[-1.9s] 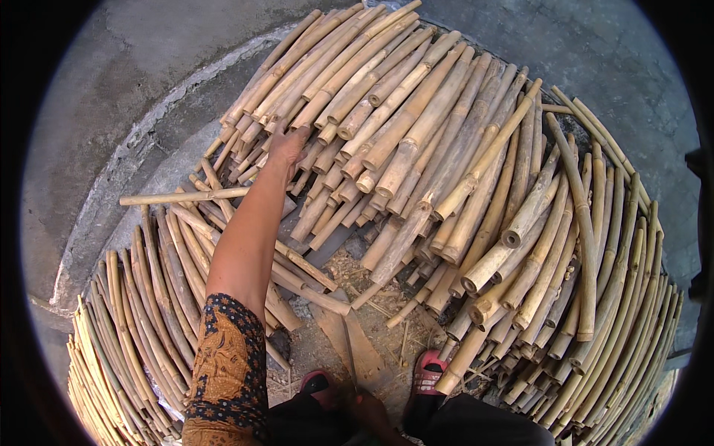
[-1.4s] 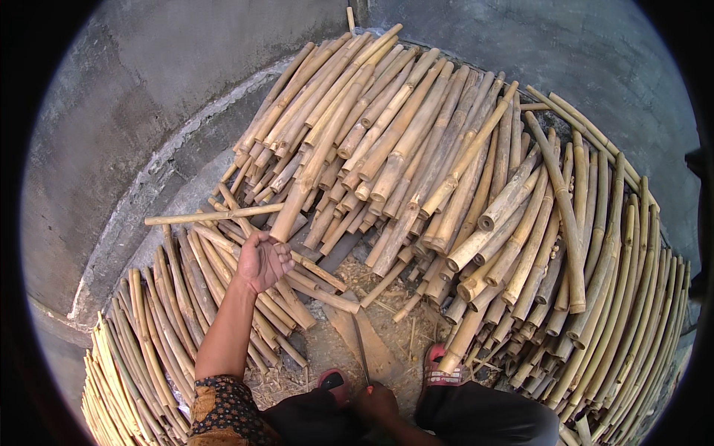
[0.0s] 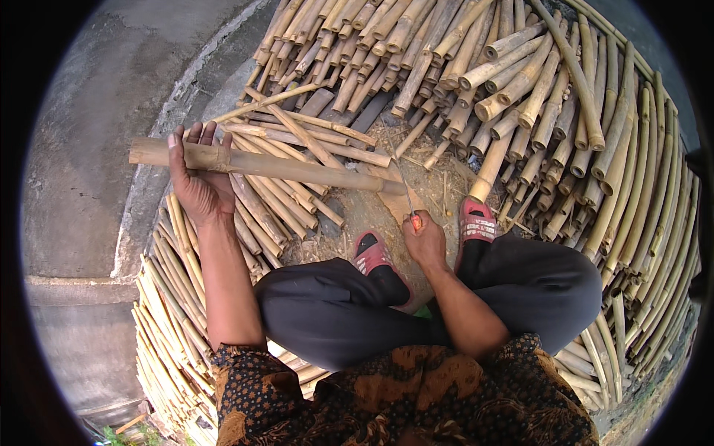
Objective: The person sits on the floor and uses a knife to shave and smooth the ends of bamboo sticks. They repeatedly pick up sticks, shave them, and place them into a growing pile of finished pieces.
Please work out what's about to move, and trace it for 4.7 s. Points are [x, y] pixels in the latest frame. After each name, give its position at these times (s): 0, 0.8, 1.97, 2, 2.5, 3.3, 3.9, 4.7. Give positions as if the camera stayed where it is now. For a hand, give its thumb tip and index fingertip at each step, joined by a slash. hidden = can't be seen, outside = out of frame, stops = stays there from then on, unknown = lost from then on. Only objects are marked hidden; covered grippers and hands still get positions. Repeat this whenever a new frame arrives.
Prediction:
large knife with red-orange handle: [409, 201] [403, 168] [414, 193] [411, 184] [385, 164] [402, 169] [398, 190] [417, 204]
thick pale bamboo stick: [273, 167] [264, 181] [238, 174] [244, 177] [249, 179] [254, 180] [251, 176] [242, 179]
left hand: [173, 139]/[186, 131] [123, 241]/[180, 189] [126, 240]/[193, 180] [126, 240]/[194, 179] [126, 219]/[190, 170] [124, 240]/[185, 174] [127, 223]/[184, 159] [127, 219]/[194, 154]
right hand: [408, 220]/[415, 222] [412, 219]/[417, 222] [412, 224]/[419, 230] [413, 225]/[420, 231] [395, 216]/[403, 221] [405, 219]/[411, 230] [401, 224]/[410, 234] [417, 230]/[423, 235]

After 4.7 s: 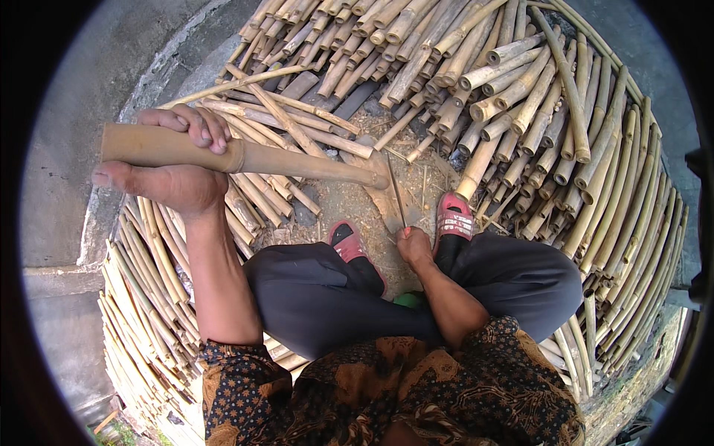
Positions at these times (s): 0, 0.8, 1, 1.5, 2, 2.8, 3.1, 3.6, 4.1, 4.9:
large knife with red-orange handle: [397, 196] [394, 192] [387, 166] [372, 185] [383, 189] [348, 171] [349, 168] [387, 187] [364, 175] [301, 150]
thick pale bamboo stick: [257, 158] [255, 159] [258, 159] [271, 164] [272, 169] [272, 174] [270, 173] [267, 172] [268, 170] [253, 204]
left hand: [97, 204]/[180, 127] [99, 202]/[183, 128] [96, 205]/[184, 131] [93, 198]/[157, 131] [94, 201]/[147, 144] [89, 188]/[145, 144] [85, 216]/[140, 155] [86, 196]/[141, 152] [89, 192]/[148, 138] [86, 200]/[138, 156]
right hand: [396, 223]/[401, 228] [390, 220]/[400, 227] [390, 216]/[395, 222] [380, 221]/[385, 227] [384, 220]/[387, 225] [376, 220]/[379, 222] [373, 219]/[374, 219] [379, 220]/[382, 225] [380, 220]/[382, 220] [331, 236]/[347, 234]

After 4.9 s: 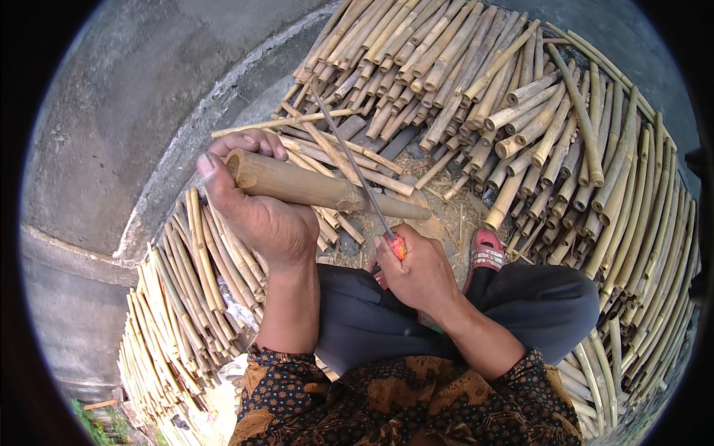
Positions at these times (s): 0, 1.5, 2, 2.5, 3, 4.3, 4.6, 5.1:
large knife with red-orange handle: [357, 173] [430, 228] [434, 227] [434, 227] [434, 227] [426, 223] stops
thick pale bamboo stick: [329, 193] [296, 203] [247, 396] [310, 432] [289, 377] hidden hidden hidden
brownish bamboo stick: hidden hidden hidden hidden hidden [398, 27] [381, 39] [288, 38]
left hand: [198, 162]/[246, 146] [340, 205]/[335, 201] [232, 384]/[234, 390] [295, 425]/[294, 438] [245, 373]/[238, 376] [349, 56]/[362, 66] [320, 73]/[338, 83] [165, 51]/[179, 43]
right hand: [377, 242]/[390, 245] [434, 264]/[440, 267] [436, 260]/[441, 264] [441, 259]/[447, 265] [433, 261]/[438, 265] [421, 257]/[423, 267] [421, 261]/[425, 268] [426, 259]/[429, 266]

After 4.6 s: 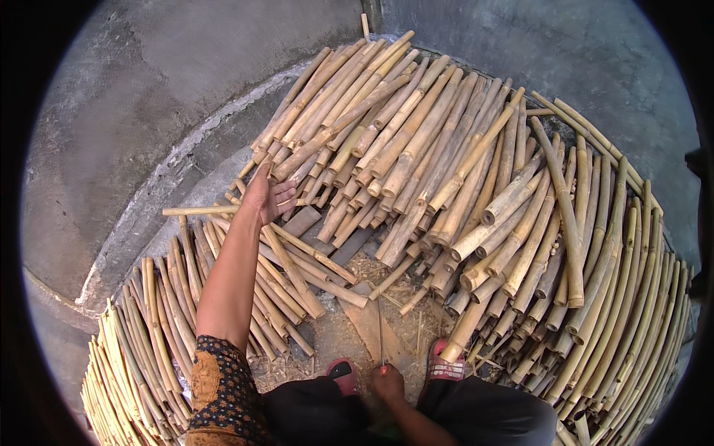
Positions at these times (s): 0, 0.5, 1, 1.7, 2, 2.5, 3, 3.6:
large knife with red-orange handle: [380, 332] [383, 329] [391, 313] [497, 279] [391, 342] [390, 349] [432, 339] [445, 279]
brownish bamboo stick: [340, 123] [206, 150] [241, 325] [253, 327] [253, 339] [254, 337] [261, 332] [250, 328]
left hand: [268, 165]/[287, 176] [75, 170]/[93, 150] [96, 253]/[117, 244] [124, 240]/[136, 242] [128, 252]/[143, 255] [127, 245]/[141, 250] [130, 238]/[142, 244] [123, 242]/[137, 245]
right hand: [376, 370]/[380, 373] [381, 366]/[384, 370] [389, 358]/[394, 362] [398, 364]/[398, 365] [396, 374]/[402, 383] [392, 379]/[400, 384] [391, 374]/[395, 372] [399, 375]/[399, 375]

